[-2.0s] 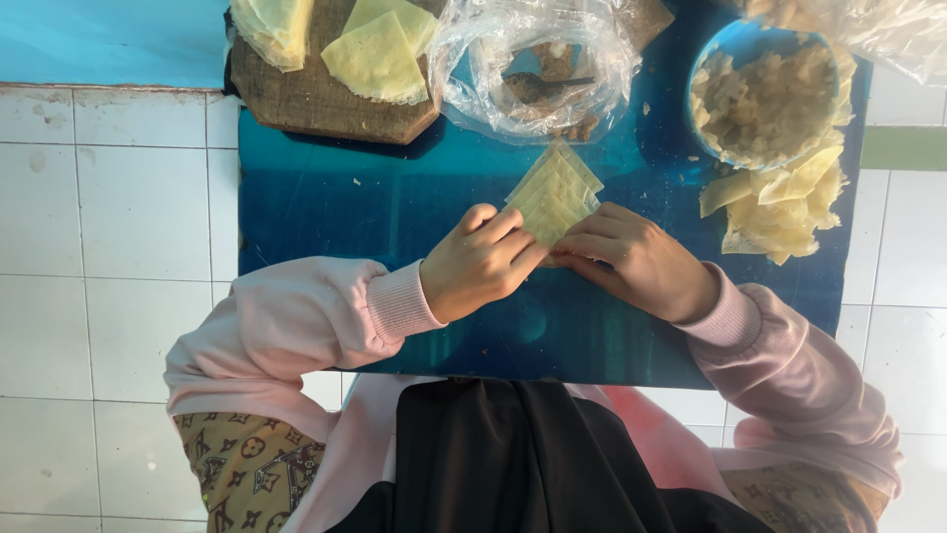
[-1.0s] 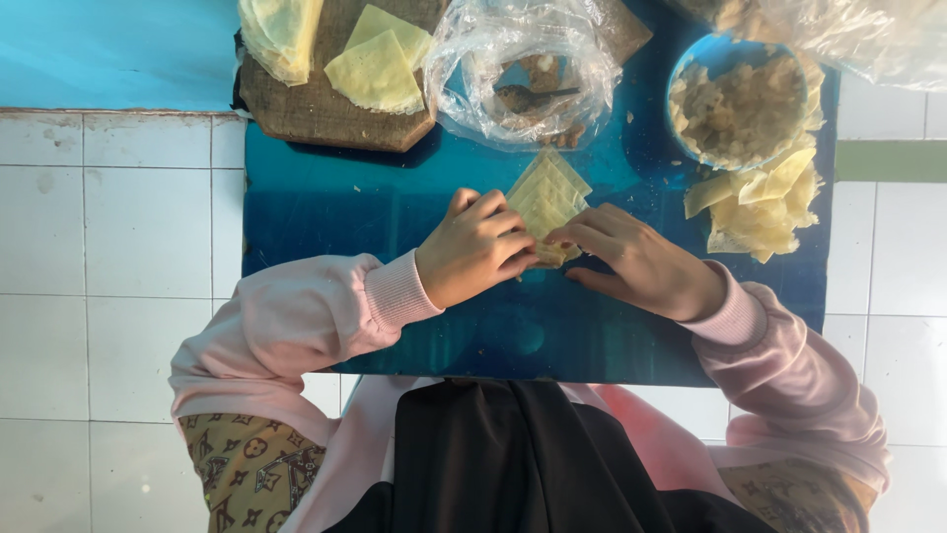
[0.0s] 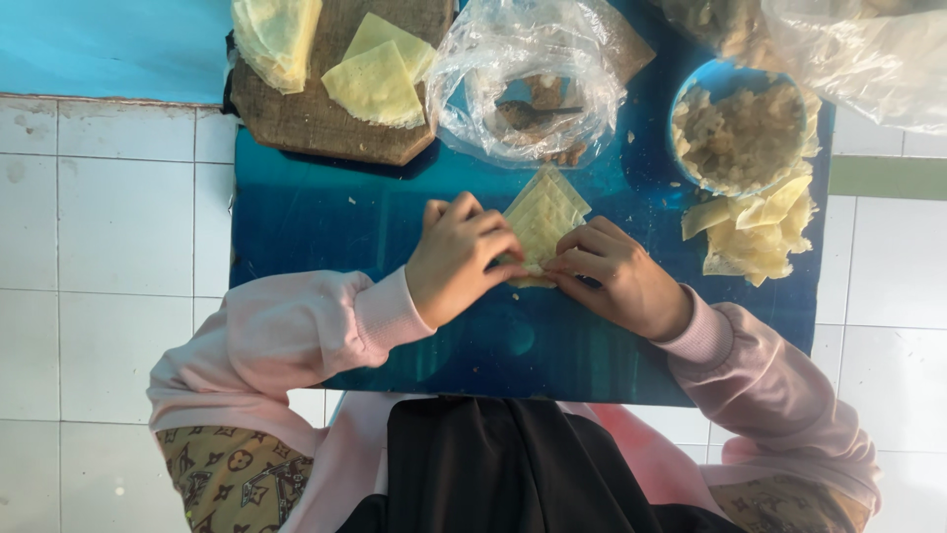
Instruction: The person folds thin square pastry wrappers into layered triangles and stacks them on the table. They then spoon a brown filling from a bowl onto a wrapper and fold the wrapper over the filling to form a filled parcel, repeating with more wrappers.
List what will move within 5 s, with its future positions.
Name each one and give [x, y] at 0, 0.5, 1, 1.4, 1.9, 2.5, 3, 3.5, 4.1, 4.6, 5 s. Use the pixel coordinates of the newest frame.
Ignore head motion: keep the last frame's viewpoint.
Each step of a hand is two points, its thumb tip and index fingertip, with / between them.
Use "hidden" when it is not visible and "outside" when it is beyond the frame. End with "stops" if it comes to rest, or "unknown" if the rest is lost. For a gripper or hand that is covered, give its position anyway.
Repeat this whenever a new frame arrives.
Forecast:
thin yellow pastry wrapper: [542, 241] [534, 235] [531, 230] [537, 226] [537, 227] [538, 227] [538, 231] [536, 236] [539, 235] [532, 222] [557, 227]
left hand: [519, 273]/[511, 262] [512, 271]/[518, 258] [518, 259]/[515, 248] [525, 265]/[524, 244] [525, 252]/[519, 241] [530, 249]/[524, 238] [529, 245]/[524, 233] [528, 244]/[521, 234] [526, 257]/[532, 227] [485, 281]/[486, 264] [505, 277]/[500, 277]
right hand: [555, 282]/[552, 269] [553, 270]/[544, 255] [545, 267]/[540, 248] [546, 262]/[543, 242] [546, 267]/[540, 245] [549, 254]/[545, 236] [555, 250]/[548, 229] [549, 256]/[546, 233] [555, 246]/[548, 230] [551, 233]/[547, 210] [568, 239]/[570, 216]

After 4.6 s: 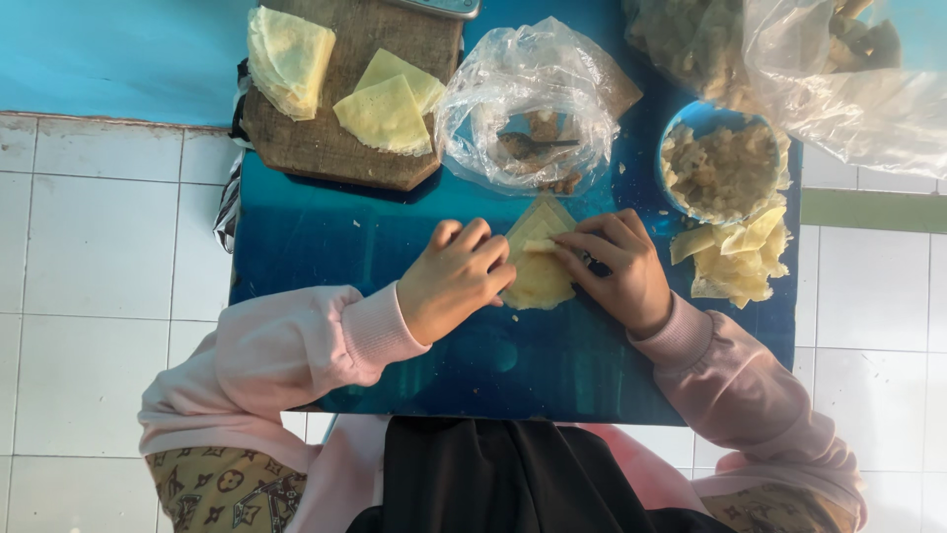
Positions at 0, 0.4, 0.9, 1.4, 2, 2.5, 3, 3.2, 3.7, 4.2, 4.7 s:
small dark metal spoon: [536, 145] [536, 145] [536, 145] [536, 145] [536, 145] [537, 143] [560, 107] [542, 124] [539, 131] [529, 147] [557, 129]
thin yellow pastry wrapper: [542, 246] [567, 251] hidden hidden hidden hidden hidden hidden hidden hidden hidden
left hand: [496, 301]/[499, 285] [518, 297]/[514, 297] [521, 310]/[535, 306] [510, 314]/[535, 307] [494, 324]/[506, 320] [485, 327]/[493, 319] [482, 320]/[492, 320] [482, 319]/[492, 317] [484, 318]/[498, 313] stops
right hand: [560, 256]/[557, 234] [577, 262]/[580, 240] [929, 239]/outside [772, 228]/[792, 200] [556, 179]/[565, 160] [541, 181]/[540, 160] [568, 136]/[563, 119] [551, 157]/[534, 134] [546, 160]/[538, 142] [538, 173]/[535, 160] [571, 166]/[566, 147]

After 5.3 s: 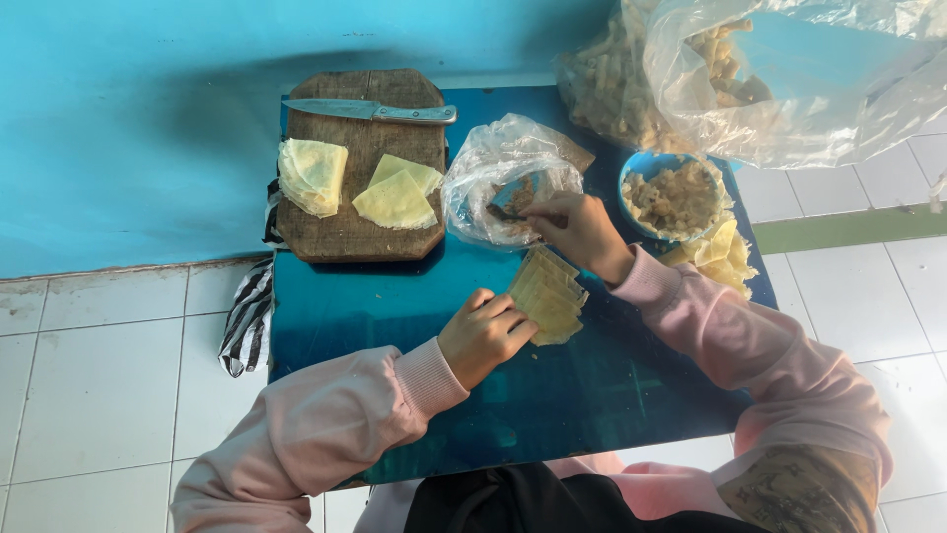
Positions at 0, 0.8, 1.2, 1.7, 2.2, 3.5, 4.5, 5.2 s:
small dark metal spoon: [512, 216] [564, 246] [577, 311] [571, 312] [571, 316] [569, 213] [526, 210] [526, 210]
left hand: [519, 333]/[526, 329] [539, 330]/[537, 323] [550, 322]/[543, 316] [551, 318]/[544, 312] [550, 319]/[543, 314] [549, 321]/[554, 305] [548, 312]/[556, 305] [541, 323]/[552, 314]
right hand: [534, 223]/[527, 210] [609, 255]/[593, 251] [623, 318]/[610, 305] [624, 320]/[612, 305] [630, 325]/[612, 309] [614, 228]/[611, 215] [608, 316]/[591, 302] [593, 313]/[574, 297]

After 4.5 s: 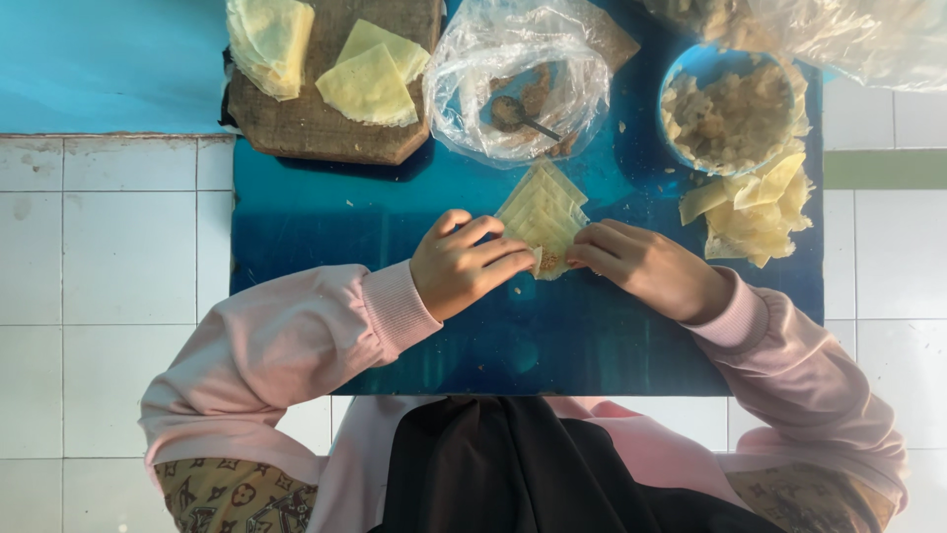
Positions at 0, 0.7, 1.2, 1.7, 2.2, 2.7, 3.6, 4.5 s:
left hand: [517, 262]/[527, 256] [510, 271]/[523, 264] [514, 275]/[527, 265] [510, 261]/[535, 255] [499, 251]/[508, 249] [510, 285]/[518, 266] [513, 294]/[533, 264] [515, 307]/[527, 275]
right hand: [594, 274]/[574, 255] [574, 269]/[552, 247] [561, 267]/[554, 249] [578, 276]/[544, 255] [579, 280]/[545, 257] [577, 281]/[547, 258] [583, 285]/[552, 262] [584, 287]/[556, 262]

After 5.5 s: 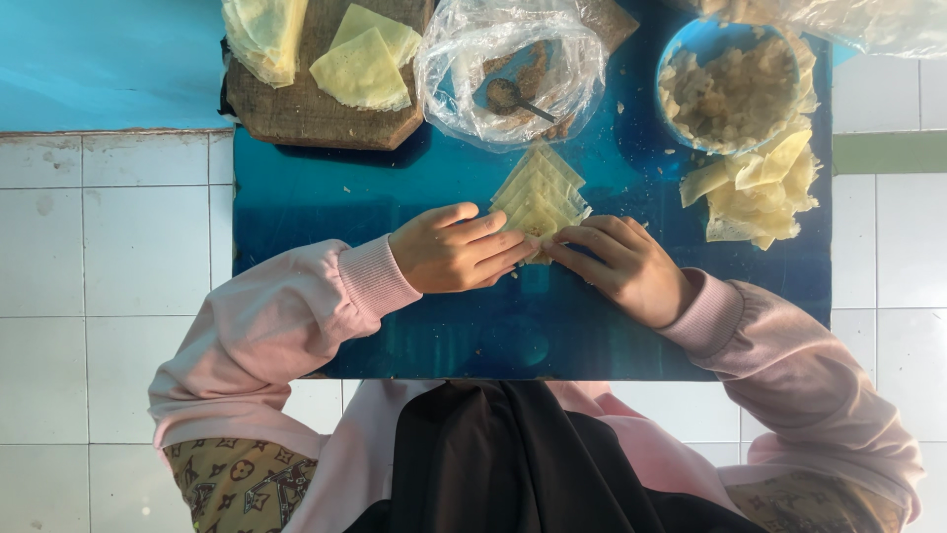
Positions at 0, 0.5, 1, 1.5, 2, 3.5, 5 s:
thin yellow pastry wrapper: [537, 227] [540, 228] [543, 235] [544, 240] [548, 243] [541, 233] [526, 228]
left hand: [510, 263]/[535, 239] [508, 265]/[528, 247] [523, 268]/[521, 257] [524, 276]/[519, 265] [529, 271]/[522, 266] [519, 249]/[516, 247] [514, 235]/[496, 229]
right hand: [582, 273]/[548, 243] [579, 271]/[544, 256] [564, 263]/[556, 249] [562, 258]/[558, 248] [566, 261]/[561, 250] [562, 254]/[557, 242] [546, 235]/[568, 229]

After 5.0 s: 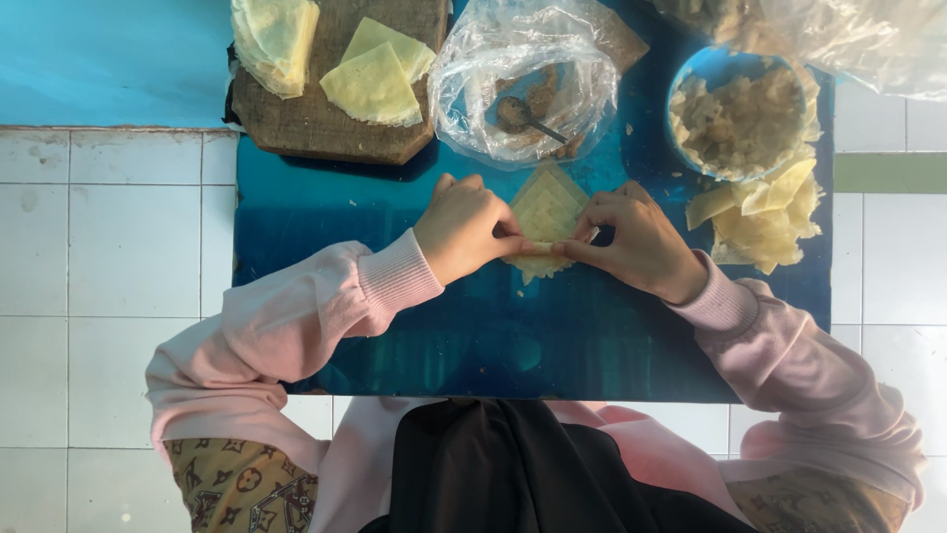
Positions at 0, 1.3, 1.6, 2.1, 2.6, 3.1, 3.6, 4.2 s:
thin yellow pastry wrapper: [540, 246] [540, 197] [539, 192] [537, 193] [538, 183] [619, 168] hidden hidden
left hand: [528, 252]/[510, 245] [518, 204]/[525, 197] [514, 203]/[529, 191] [526, 205]/[528, 189] [491, 219]/[490, 221] [507, 252]/[521, 239] [518, 263]/[524, 258] [501, 271]/[518, 258]
right hand: [561, 253]/[583, 247] [554, 216]/[549, 196] [554, 208]/[551, 183] [558, 208]/[549, 186] [553, 196]/[549, 167] [630, 187]/[646, 153] outside [655, 129]/[656, 82]

